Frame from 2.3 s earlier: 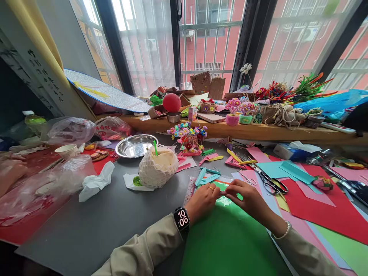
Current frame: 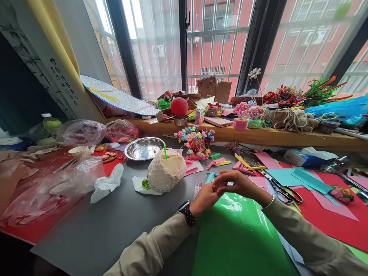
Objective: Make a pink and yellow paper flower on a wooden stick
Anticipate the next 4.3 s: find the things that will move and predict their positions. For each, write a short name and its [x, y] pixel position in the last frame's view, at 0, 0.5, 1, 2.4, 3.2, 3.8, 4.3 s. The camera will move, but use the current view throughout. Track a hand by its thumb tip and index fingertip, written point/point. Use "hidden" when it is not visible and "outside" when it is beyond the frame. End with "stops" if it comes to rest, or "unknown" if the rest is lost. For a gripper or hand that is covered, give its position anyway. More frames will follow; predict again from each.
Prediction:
folded pink paper strip: hidden [208, 169] [202, 173] [213, 178] stops
large black-handled scissors: [278, 187] [278, 187] [278, 187] [278, 187] [278, 187] [276, 181] [294, 180]
left hand: [226, 190]/[220, 196] [210, 175]/[208, 188] [208, 172]/[203, 183] [228, 183]/[225, 183] [226, 184]/[222, 184] stops
right hand: [217, 192]/[214, 189] [203, 154]/[201, 155] [207, 142]/[206, 147] [243, 185]/[233, 176] [258, 180]/[251, 180] [275, 187]/[276, 185] [293, 169]/[294, 174]

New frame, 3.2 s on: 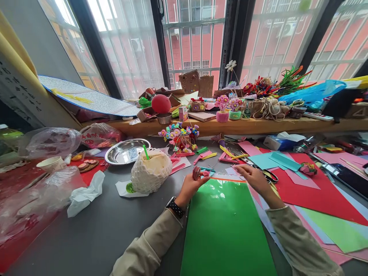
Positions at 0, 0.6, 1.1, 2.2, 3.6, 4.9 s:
large black-handled scissors: [266, 173] [255, 167] [266, 164] [237, 213] [232, 212] [239, 204]
left hand: [210, 177]/[208, 177] [209, 176]/[206, 175] [209, 176]/[205, 176] [210, 177]/[205, 181] [212, 180]/[210, 184] [214, 180]/[212, 183]
right hand: [239, 169]/[234, 169] [255, 173]/[256, 170] [267, 155]/[267, 159] [244, 225]/[239, 229] [239, 220]/[235, 228] [245, 212]/[255, 216]

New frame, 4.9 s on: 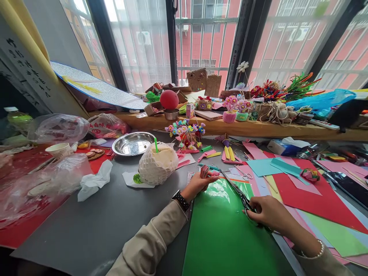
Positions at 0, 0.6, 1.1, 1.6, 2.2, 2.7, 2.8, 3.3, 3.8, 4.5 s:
folded pink paper strip: [206, 172] [209, 176] [203, 171] [204, 172] [201, 169] [201, 168] [202, 169] [215, 176] [222, 182] [225, 175]
left hand: [219, 177]/[217, 180] [221, 181]/[219, 186] [215, 172]/[214, 180] [214, 173]/[214, 182] [210, 167]/[202, 181] [210, 166]/[201, 180] [212, 167]/[203, 180] [215, 182]/[208, 186] [215, 188]/[214, 188] [221, 176]/[222, 176]
right hand: [247, 210]/[257, 215] [221, 179]/[219, 180] [215, 160]/[215, 162] [197, 121]/[195, 119] [235, 168]/[229, 169] unknown

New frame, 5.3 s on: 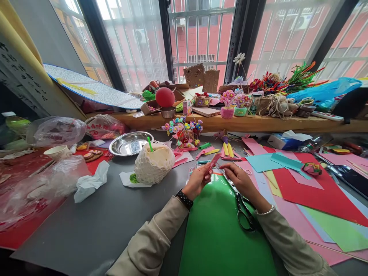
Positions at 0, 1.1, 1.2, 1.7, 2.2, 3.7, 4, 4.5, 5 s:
folded pink paper strip: [213, 163] [212, 161] [213, 161] [231, 182] [230, 177] [222, 165] [225, 167] [235, 191] [222, 173]
left hand: [212, 162]/[213, 169] [210, 161]/[214, 166] [211, 162]/[214, 166] [226, 179]/[223, 188] [226, 177]/[227, 169] [218, 166]/[220, 167] [218, 167]/[217, 171] [232, 190]/[228, 187] [224, 178]/[222, 173]
right hand: [224, 169]/[220, 170] [220, 175]/[221, 182] [220, 175]/[221, 182] [227, 172]/[230, 177] [226, 166]/[228, 170] [222, 173]/[224, 179] [222, 176]/[223, 181] [229, 187]/[232, 191] [223, 170]/[223, 175]

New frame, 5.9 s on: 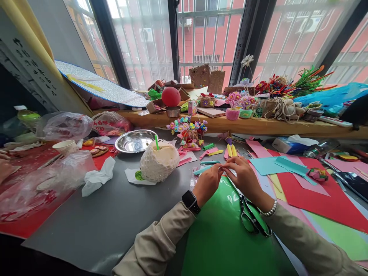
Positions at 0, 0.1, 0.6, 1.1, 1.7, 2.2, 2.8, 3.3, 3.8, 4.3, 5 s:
folded pink paper strip: [223, 168] [223, 168] [225, 164] [228, 164] [230, 164] [229, 166] [230, 165] [230, 168] [228, 169] [225, 173] [226, 172]
left hand: [223, 172]/[224, 169] [223, 171]/[223, 170] [221, 169]/[222, 168] [222, 170]/[223, 169] [223, 167]/[222, 172] [224, 168]/[223, 173] [224, 168]/[224, 173] [225, 170]/[224, 173] [223, 168]/[220, 174] [225, 171]/[220, 180] [223, 169]/[219, 179]
right hand: [224, 168]/[222, 168] [224, 167]/[223, 168] [224, 169]/[225, 171] [225, 171]/[224, 171] [224, 172]/[221, 167] [223, 173]/[221, 168] [226, 171]/[223, 169] [224, 173]/[223, 171] [227, 176]/[227, 163] [222, 177]/[221, 174] [225, 177]/[222, 172]

